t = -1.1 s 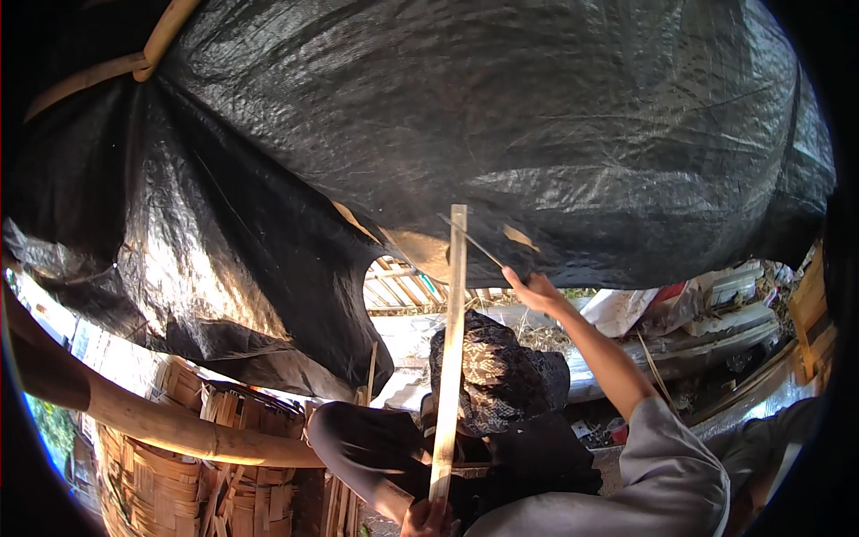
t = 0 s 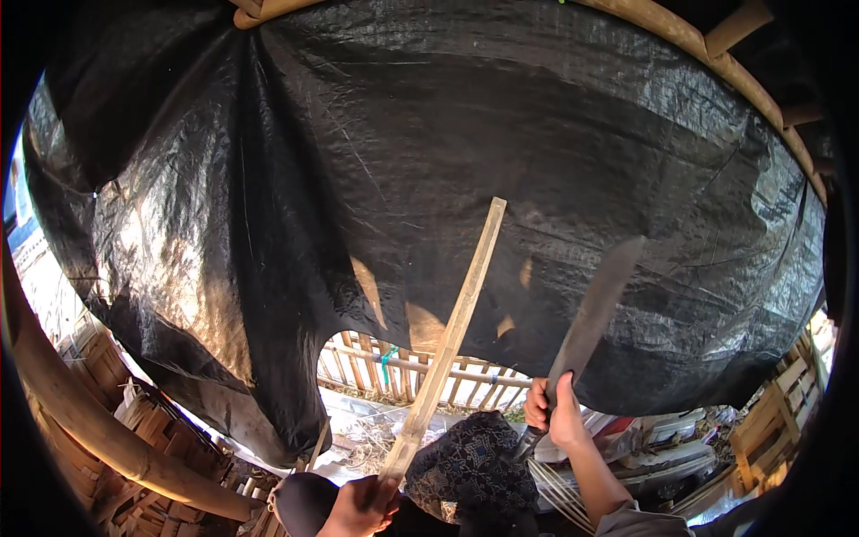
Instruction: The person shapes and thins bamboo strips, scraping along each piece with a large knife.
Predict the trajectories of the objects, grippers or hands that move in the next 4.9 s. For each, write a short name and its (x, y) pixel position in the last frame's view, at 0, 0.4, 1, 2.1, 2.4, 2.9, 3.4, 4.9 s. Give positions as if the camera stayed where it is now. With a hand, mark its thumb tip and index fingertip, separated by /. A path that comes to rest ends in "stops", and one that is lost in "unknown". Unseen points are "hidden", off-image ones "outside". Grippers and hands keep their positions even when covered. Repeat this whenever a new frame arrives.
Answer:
long pale bamboo strip: (447, 349) (455, 356) (458, 370) (437, 354) (431, 359) (412, 403) (397, 423) (389, 406)
large dark machete knife: (587, 330) (591, 346) (471, 316) (432, 352) (418, 413) (369, 389) (354, 402) (372, 407)
left hand: (398, 482)/(403, 497) (407, 497)/(401, 505) (413, 492)/(413, 503) (405, 489)/(401, 489) (402, 487)/(402, 479) (403, 501)/(400, 489) (388, 484)/(392, 485) (388, 467)/(399, 486)
right hand: (574, 369)/(545, 406) (524, 417)/(511, 401) (483, 419)/(502, 419) (495, 383)/(513, 378) (489, 414)/(502, 399) (438, 402)/(457, 383) (420, 418)/(450, 415) (452, 433)/(466, 428)

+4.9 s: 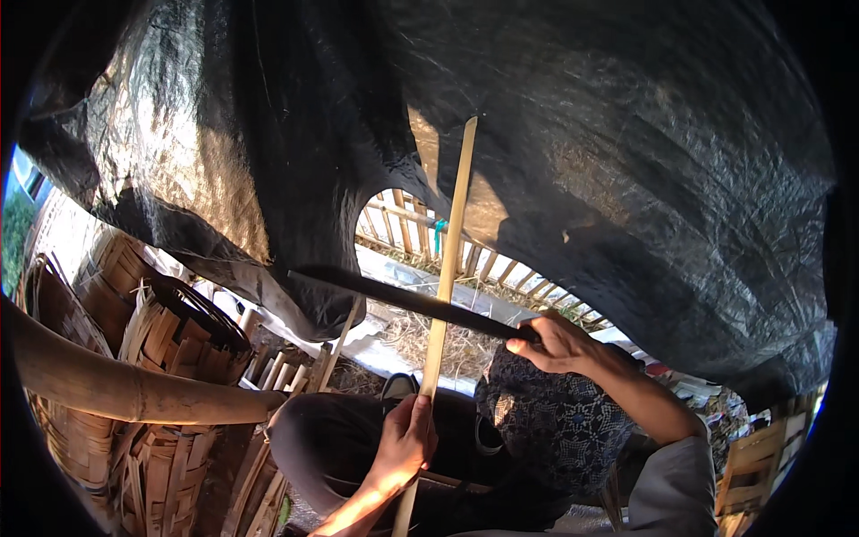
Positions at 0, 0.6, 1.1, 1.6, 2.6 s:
large dark machete knife: (419, 303) (412, 384) (423, 348) (423, 314) (447, 246)
left hand: (425, 397)/(433, 420) (423, 389)/(435, 403) (428, 395)/(438, 419) (428, 397)/(432, 420) (445, 401)/(445, 418)
right hand: (510, 357)/(527, 350) (514, 376)/(533, 356) (511, 361)/(526, 352) (512, 355)/(532, 346) (523, 315)/(543, 327)

